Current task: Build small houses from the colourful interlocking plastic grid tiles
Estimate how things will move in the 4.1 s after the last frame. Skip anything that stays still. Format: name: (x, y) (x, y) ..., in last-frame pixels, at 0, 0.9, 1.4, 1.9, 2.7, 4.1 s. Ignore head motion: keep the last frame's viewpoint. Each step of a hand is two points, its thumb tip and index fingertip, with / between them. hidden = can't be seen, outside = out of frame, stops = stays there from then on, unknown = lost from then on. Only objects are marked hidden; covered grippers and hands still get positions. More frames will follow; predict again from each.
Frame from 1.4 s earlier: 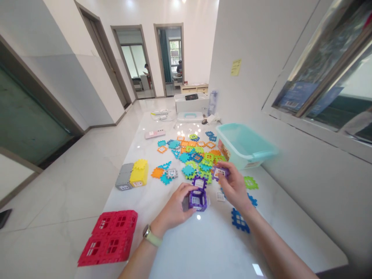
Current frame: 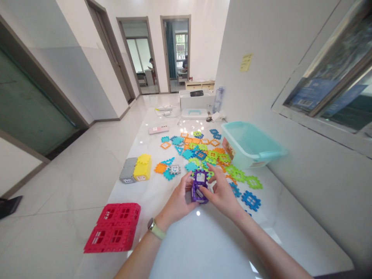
purple square tile: (200, 194) hidden hidden hidden (210, 191) (221, 189)
left hand: (200, 203)/(192, 172) (196, 197)/(197, 185) (196, 199)/(195, 187) (197, 200)/(195, 190) (199, 200)/(196, 178) (204, 202)/(198, 189)
right hand: (202, 186)/(205, 166) (198, 196)/(194, 192) (200, 197)/(198, 185) (201, 198)/(197, 191) (201, 191)/(201, 192) (214, 176)/(211, 175)

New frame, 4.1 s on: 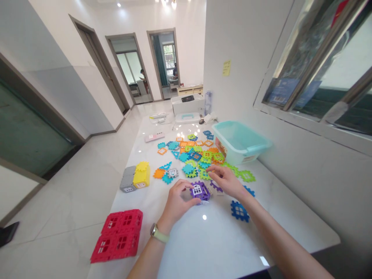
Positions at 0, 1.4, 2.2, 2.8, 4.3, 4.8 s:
purple tile house: (199, 191) (200, 195) (197, 194) (187, 188) (192, 189) (195, 191)
purple square tile: (216, 186) (216, 186) (212, 186) (209, 186) hidden hidden
left hand: (201, 200)/(195, 189) (199, 199)/(198, 192) (203, 227)/(198, 183) (195, 198)/(183, 181) (197, 192)/(191, 180) (202, 200)/(195, 184)
right hand: (209, 174)/(206, 174) (200, 190)/(200, 190) (203, 176)/(204, 179) (205, 179)/(205, 180) (202, 181)/(196, 175) (203, 193)/(193, 169)

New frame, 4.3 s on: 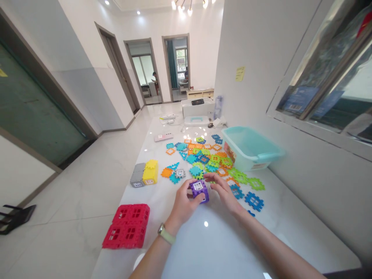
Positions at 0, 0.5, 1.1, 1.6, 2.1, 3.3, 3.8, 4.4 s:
purple tile house: (199, 191) (202, 194) (203, 201) (184, 193) (138, 193) stops
yellow tile house: (151, 173) (151, 173) (151, 173) (151, 173) (151, 173) (185, 200) (198, 190) (197, 193)
yellow square tile: (152, 164) (152, 164) (152, 164) (152, 164) (152, 164) (192, 185) (220, 177) (224, 200)
left hand: (204, 195)/(198, 182) (209, 203)/(203, 187) (212, 218)/(208, 200) (192, 205)/(189, 191) (143, 201)/(141, 193) (189, 217)/(194, 184) (199, 204)/(193, 176) (201, 204)/(195, 186)
right hand: (210, 185)/(204, 178) (211, 196)/(201, 172) (203, 197)/(196, 175) (206, 198)/(199, 173) (205, 202)/(195, 179) (204, 188)/(198, 178) (221, 175)/(219, 170) (208, 184)/(205, 180)

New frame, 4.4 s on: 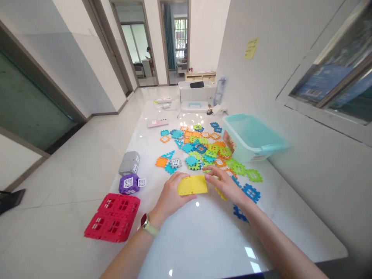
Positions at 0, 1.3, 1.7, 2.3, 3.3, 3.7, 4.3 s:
yellow square tile: (221, 193) (216, 198) (216, 196) (225, 182) (200, 185) stops
left hand: (197, 196)/(191, 178) (177, 173)/(183, 174) (174, 173)/(187, 173) (178, 173)/(188, 175) (182, 175)/(193, 175) stops
right hand: (205, 176)/(202, 172) (202, 174)/(198, 182) (204, 173)/(198, 183) (219, 164)/(212, 167) (195, 181)/(192, 176) (199, 179)/(197, 182) (196, 182)/(195, 185)

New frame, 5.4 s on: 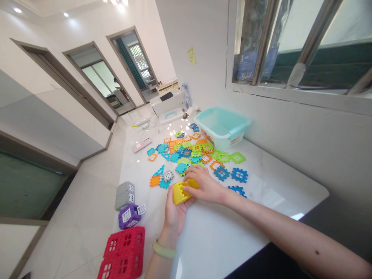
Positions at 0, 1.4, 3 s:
yellow tile house: (183, 191) (186, 196) (182, 204)
yellow square tile: (191, 186) (192, 192) (180, 196)
left hand: (173, 186)/(183, 182) (176, 196)/(178, 191) (184, 217)/(176, 179)

